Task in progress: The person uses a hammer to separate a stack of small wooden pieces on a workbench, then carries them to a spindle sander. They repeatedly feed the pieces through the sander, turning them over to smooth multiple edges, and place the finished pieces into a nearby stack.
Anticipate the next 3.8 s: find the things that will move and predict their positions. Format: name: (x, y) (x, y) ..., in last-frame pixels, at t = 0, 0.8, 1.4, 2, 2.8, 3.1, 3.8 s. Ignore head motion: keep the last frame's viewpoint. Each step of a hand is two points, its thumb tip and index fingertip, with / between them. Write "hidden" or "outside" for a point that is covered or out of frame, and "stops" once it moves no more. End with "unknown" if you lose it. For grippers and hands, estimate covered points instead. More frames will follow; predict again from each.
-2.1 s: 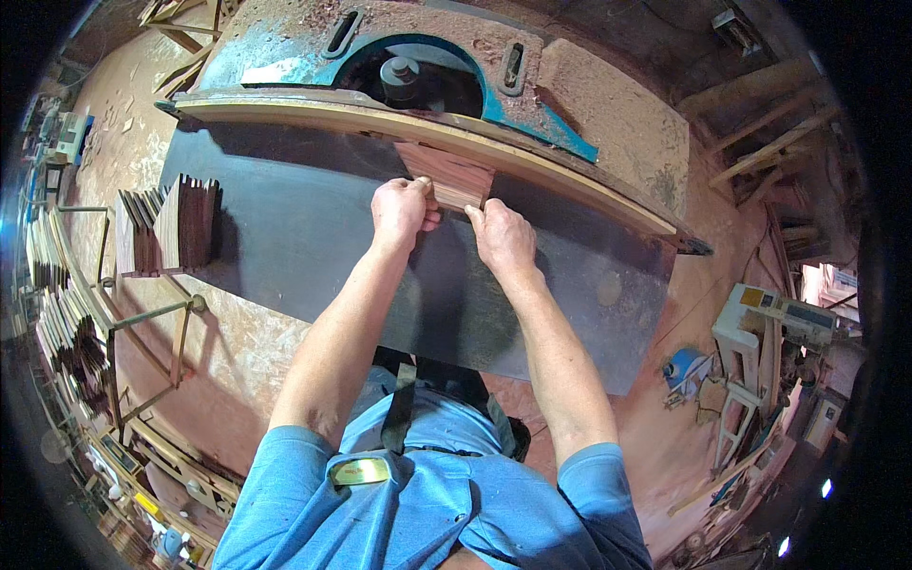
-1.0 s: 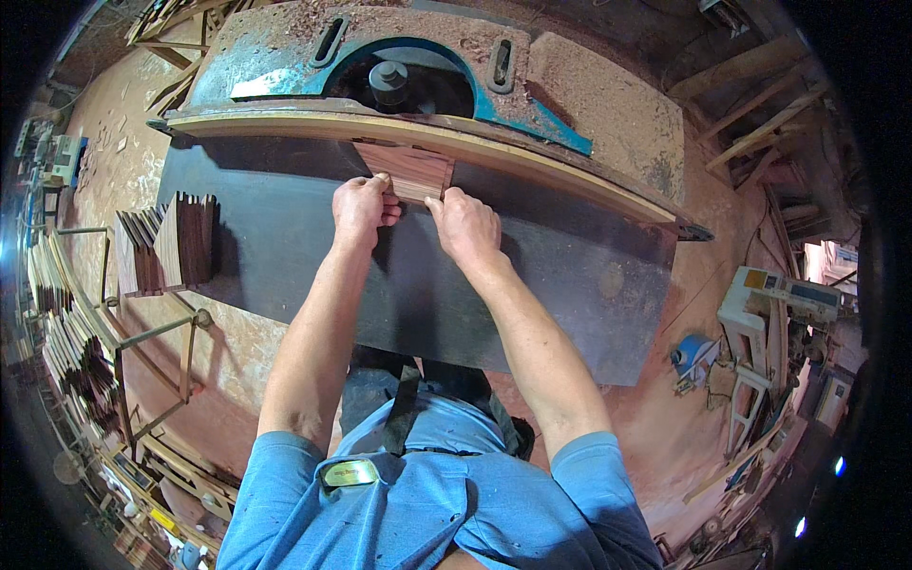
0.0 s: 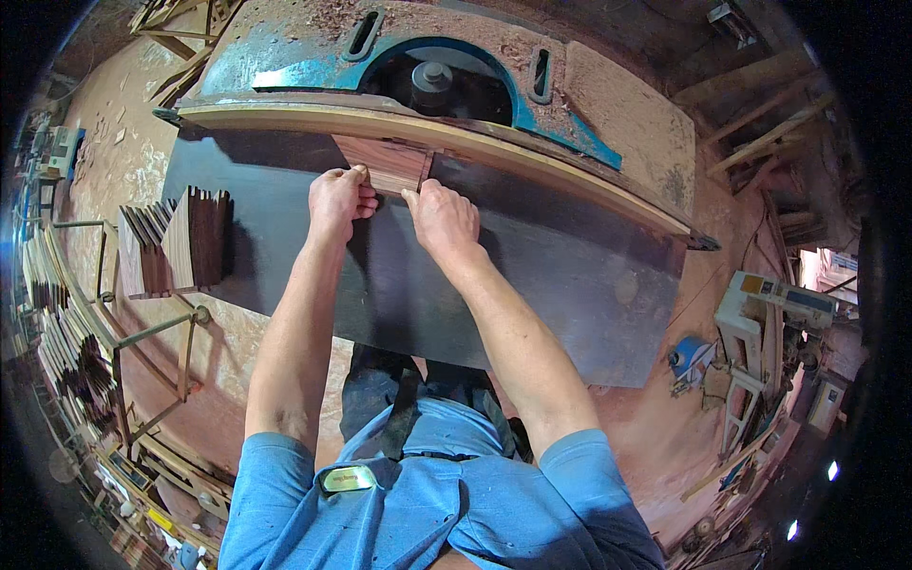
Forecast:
angled reddish wooden piece: (385, 162) (337, 240) (440, 232) (458, 187) (450, 182) (444, 181) (438, 178)
left hand: (363, 166)/(365, 177) (296, 229)/(305, 245) (396, 252)/(388, 230) (414, 206)/(408, 191) (402, 196)/(391, 186) (397, 194)/(387, 185) (388, 192)/(380, 183)
right hand: (406, 194)/(430, 202) (375, 261)/(368, 239) (469, 265)/(493, 259) (481, 219)/(503, 225) (471, 216)/(492, 220) (466, 213)/(488, 218) (460, 211)/(481, 218)

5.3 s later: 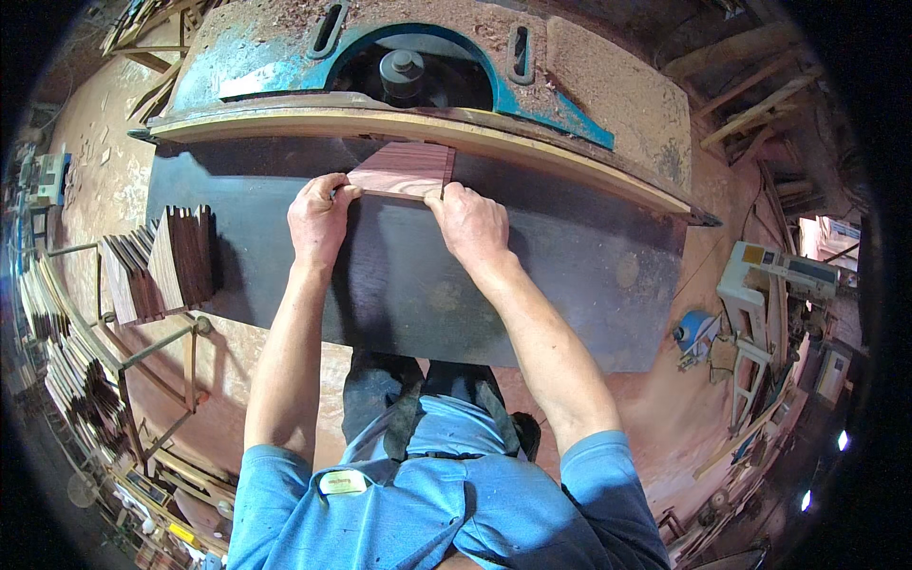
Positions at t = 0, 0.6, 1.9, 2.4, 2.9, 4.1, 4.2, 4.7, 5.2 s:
angled reddish wooden piece: (405, 170) (398, 169) (381, 167) (376, 167) (371, 166) (351, 163) (347, 163) (304, 229) (276, 324)
left hand: (352, 188)/(343, 178) (348, 187)/(337, 178) (333, 186)/(322, 175) (327, 185)/(317, 176) (322, 184)/(312, 175) (306, 184)/(296, 174) (300, 183)/(290, 174) (266, 263)/(256, 255) (243, 363)/(226, 363)

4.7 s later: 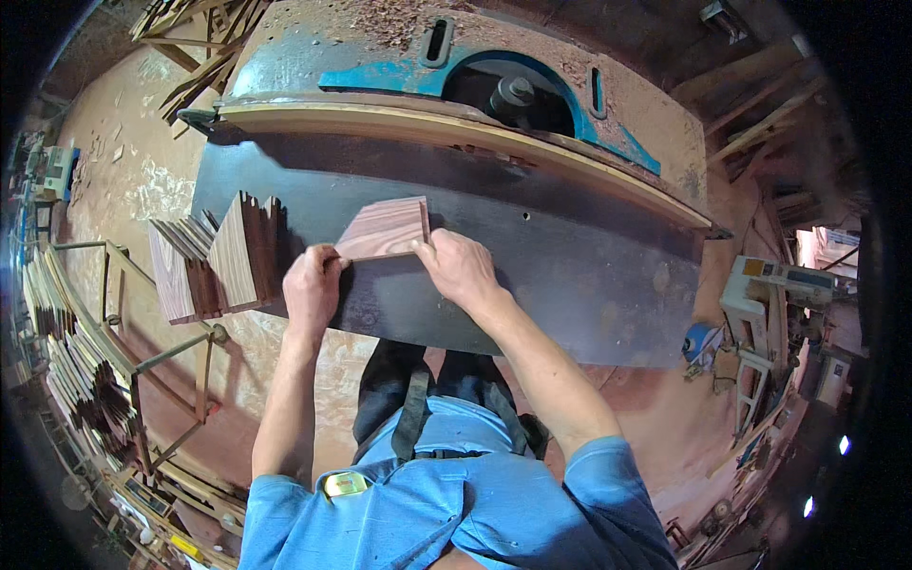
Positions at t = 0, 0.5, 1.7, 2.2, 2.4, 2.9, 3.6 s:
angled reddish wooden piece: (386, 229) (372, 320) (265, 498) (240, 515) (239, 512) (254, 497) (285, 479)
left hand: (341, 261)/(332, 253) (325, 361)/(310, 361) (309, 542)/(296, 551) (274, 549)/(259, 555) (268, 548)/(254, 553) (282, 538)/(268, 544) (290, 503)/(263, 480)
right hand: (414, 247)/(439, 253) (410, 325)/(410, 317) (267, 467)/(260, 465) (239, 488)/(237, 488) (242, 483)/(240, 485) (264, 465)/(259, 465) (277, 450)/(281, 444)

